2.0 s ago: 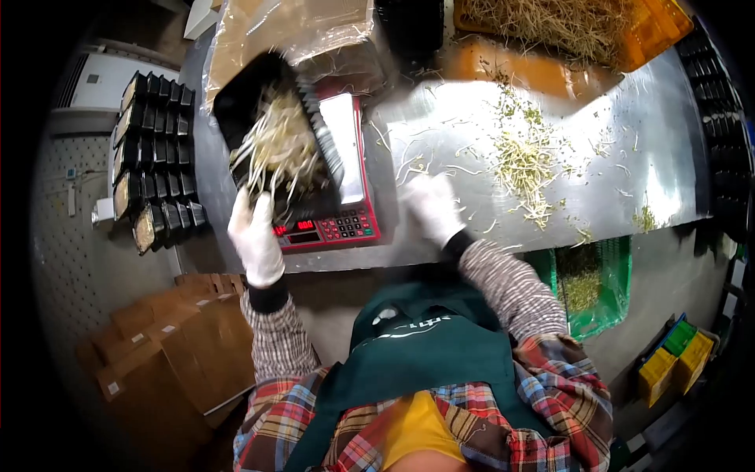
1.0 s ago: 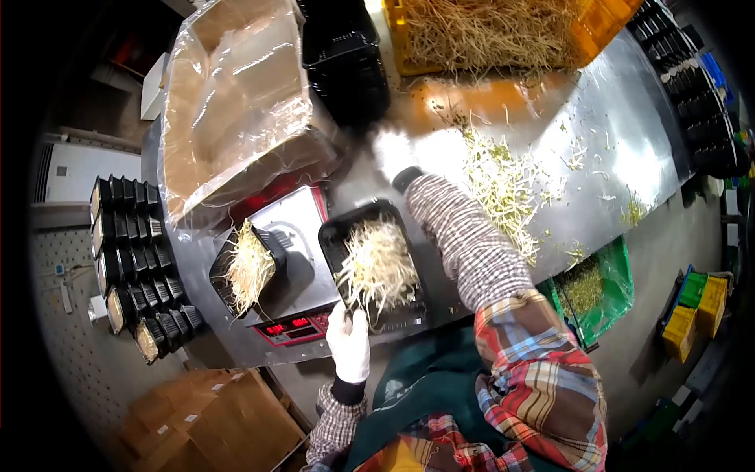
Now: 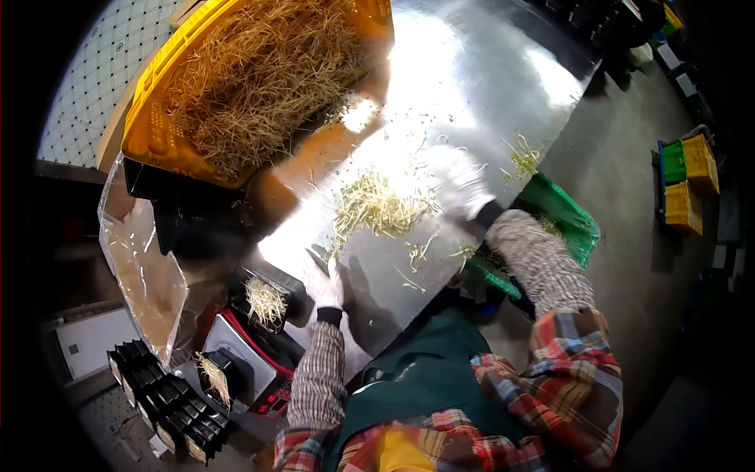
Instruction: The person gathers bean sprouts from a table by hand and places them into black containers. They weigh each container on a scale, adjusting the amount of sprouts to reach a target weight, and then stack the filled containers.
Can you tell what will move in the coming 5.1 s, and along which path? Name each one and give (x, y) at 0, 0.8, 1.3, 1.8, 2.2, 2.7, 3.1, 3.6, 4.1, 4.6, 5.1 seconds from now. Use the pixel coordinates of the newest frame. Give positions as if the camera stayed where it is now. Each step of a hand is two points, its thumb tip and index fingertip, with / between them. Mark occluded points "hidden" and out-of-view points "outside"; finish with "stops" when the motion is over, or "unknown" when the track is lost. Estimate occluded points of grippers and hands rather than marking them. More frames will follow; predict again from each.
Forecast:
black plastic tray: hidden hidden hidden hidden hidden hidden hidden hidden (197, 228) (180, 267) (285, 275)
handful of loose bean sprouts: (382, 205) (403, 214) (394, 218) (398, 227) (396, 240) (394, 250) (399, 257) (407, 248) (431, 229) (420, 226) (292, 269)
left hand: (332, 260)/(303, 252) (364, 182)/(348, 153) (374, 211)/(362, 181) (385, 240)/(376, 220) (389, 253)/(375, 234) (389, 259)/(376, 240) (397, 278)/(371, 250) (335, 266)/(315, 240) (188, 231)/(190, 226) (163, 268)/(156, 264) (321, 309)/(323, 300)
right hand: (435, 178)/(431, 164) (375, 166)/(366, 150) (390, 203)/(370, 172) (417, 241)/(393, 194) (406, 244)/(376, 216) (403, 257)/(379, 233) (418, 267)/(395, 234) (405, 251)/(394, 238) (431, 228)/(419, 219) (418, 230)/(406, 216) (290, 288)/(269, 260)

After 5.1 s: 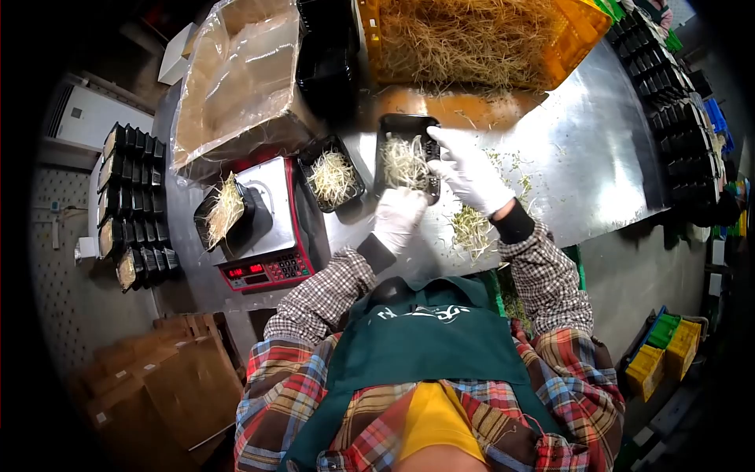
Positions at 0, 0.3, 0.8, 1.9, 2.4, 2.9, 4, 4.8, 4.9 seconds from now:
black plastic tray: (407, 159) (333, 167) (341, 168) stops
yellow plastic crate: (474, 41) (474, 41) (474, 41) (474, 41) (474, 41) (480, 8) (461, 52) stops
handful of loose bean sprouts: (405, 163) (333, 165) (343, 170) stops
pile of green sprout scraps: (473, 225) (473, 225) (484, 202) (573, 273) (573, 273) hidden hidden hidden hidden
large clump of bean sprouts: hidden hidden hidden hidden hidden hidden (435, 16) (443, 21) (450, 22)
left hand: (418, 205)/(428, 198) (351, 188)/(353, 182) (464, 266)/(446, 216) (513, 224)/(513, 198) (514, 201)/(526, 171) outside outside outside outside
right hand: (432, 164)/(433, 133) (533, 203)/(536, 191) (505, 192)/(519, 173) (567, 238)/(569, 228) (595, 186)/(605, 175) (583, 42)/(592, 44) (478, 8)/outside (475, 18)/outside (477, 17)/outside

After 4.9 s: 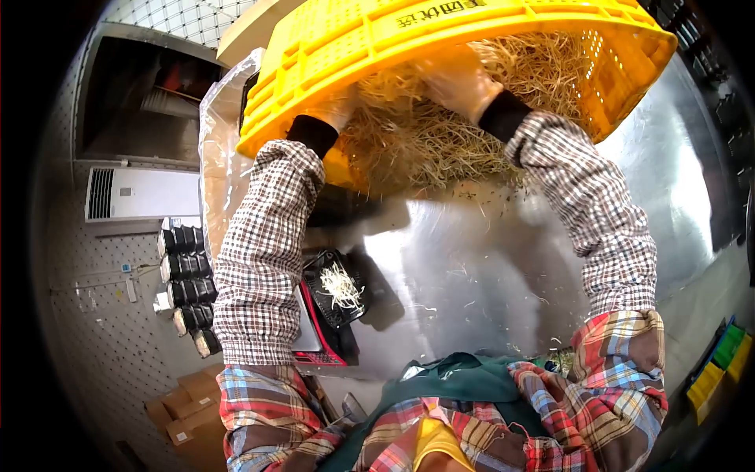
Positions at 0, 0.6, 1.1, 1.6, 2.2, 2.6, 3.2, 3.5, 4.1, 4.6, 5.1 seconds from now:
large clump of bean sprouts: (392, 97) (445, 239) (447, 218) (447, 210) (425, 207) (410, 218) stops
bunch of bean sprouts: hidden hidden hidden hidden (488, 197) (453, 276) (456, 266) (454, 264) (450, 281) (447, 295) (447, 295)
bunch of bean sprouts: hidden hidden hidden hidden hidden hidden hidden hidden (481, 245) (467, 245) (404, 247)
left hand: (356, 70)/(351, 45) (412, 260)/(396, 194) (416, 227)/(410, 184) (418, 204)/(419, 184) (403, 232)/(398, 186) (444, 310)/(421, 256) (424, 282)/(418, 252) (421, 272)/(422, 257) (418, 294)/(424, 277) (381, 341)/(379, 337) (252, 324)/(238, 314)
right hand: (426, 73)/(404, 50) (486, 254)/(466, 190) (461, 234)/(438, 181) (473, 201)/(465, 188) (502, 202)/(482, 171) (459, 315)/(445, 258) (478, 276)/(452, 239) (469, 260)/(454, 241) (501, 246)/(496, 228) (479, 274)/(469, 216) (426, 266)/(414, 228)

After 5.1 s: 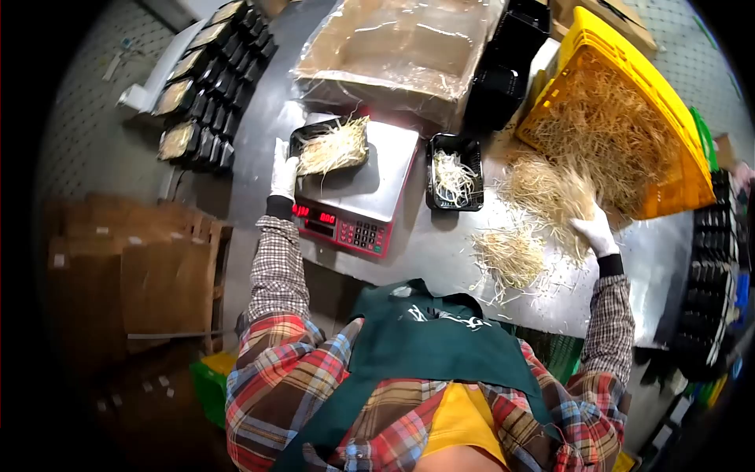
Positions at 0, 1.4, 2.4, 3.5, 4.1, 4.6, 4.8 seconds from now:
black plastic tray: (330, 146) (359, 162) stops
bunch of bean sprouts: (574, 198) (334, 154) (369, 163) (359, 157) (354, 153) (340, 148) (331, 147)
left hand: (295, 159)/(281, 138) (307, 162)/(310, 127) (355, 173)/(363, 143) (331, 180)/(328, 139) (347, 161)/(354, 139) (354, 147)/(361, 132) (358, 156)/(364, 147)
right hand: (572, 221)/(575, 192) (360, 170)/(346, 121) (400, 160)/(399, 152) (455, 147)/(459, 137) (407, 154)/(396, 134) (373, 145)/(379, 113) (353, 161)/(357, 145)

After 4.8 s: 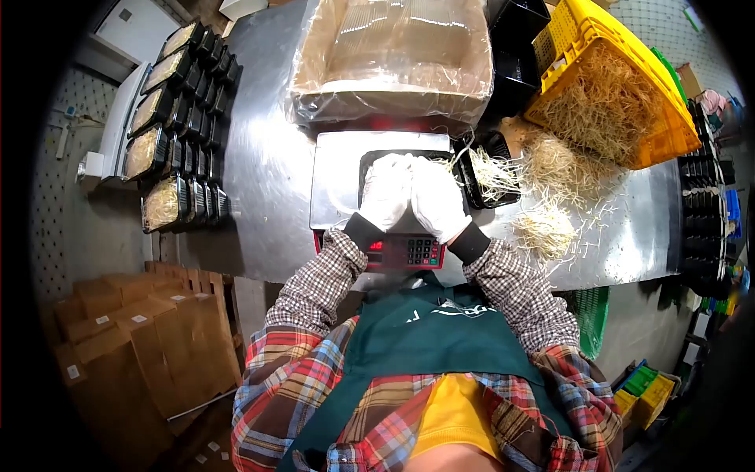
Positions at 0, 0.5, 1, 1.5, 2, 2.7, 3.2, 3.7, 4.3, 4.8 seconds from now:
bunch of bean sprouts: (424, 177) (418, 184) (418, 184) (418, 184) (403, 182) (412, 184) (412, 184) (412, 184) (403, 185) (416, 178)
left hand: (409, 173)/(413, 162) (407, 199)/(410, 148) (415, 198)/(417, 147) (365, 187)/(368, 136) (416, 202)/(414, 148) (413, 203)/(418, 145) (386, 199)/(377, 134) (379, 199)/(383, 132) (402, 182)/(399, 149) (404, 178)/(406, 153)
right hand: (411, 181)/(410, 163) (439, 199)/(429, 141) (471, 176)/(472, 178) (438, 167)/(432, 154) (418, 183)/(415, 151) (477, 198)/(477, 193) (431, 179)/(431, 166) (437, 207)/(421, 149) (416, 192)/(408, 155) (422, 189)/(424, 151)

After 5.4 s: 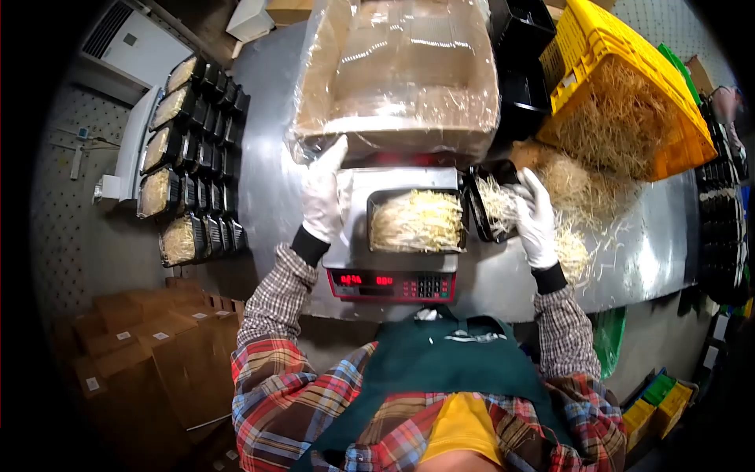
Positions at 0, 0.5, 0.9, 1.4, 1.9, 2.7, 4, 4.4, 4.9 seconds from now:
black plastic tray: (416, 221) (416, 221) (416, 221) (416, 221) (416, 221) (416, 221) (410, 222) (293, 239) (160, 232)
clear plastic lid: hidden (410, 83) (398, 65) (439, 126) (423, 219) (420, 221) (409, 221) (290, 239) (158, 230)
bunch of bean sprouts: (418, 221) (418, 221) (418, 221) (418, 221) (418, 221) (418, 221) (392, 228) (293, 240) (161, 227)
left hand: (352, 171)/(344, 142) (386, 90)/(378, 84) (372, 68)/(373, 65) (444, 129)/(472, 112) (418, 213)/(421, 195) (414, 212)/(406, 184) (391, 248)/(394, 242) (265, 263)/(261, 251) (148, 231)/(130, 229)
right hand: (515, 200)/(525, 174) (528, 224)/(527, 209) (526, 208)/(523, 194) (452, 168)/(505, 81) (481, 210)/(474, 199) (449, 191)/(446, 193) (381, 201)/(385, 170) (414, 201)/(412, 172) (394, 243)/(391, 219)

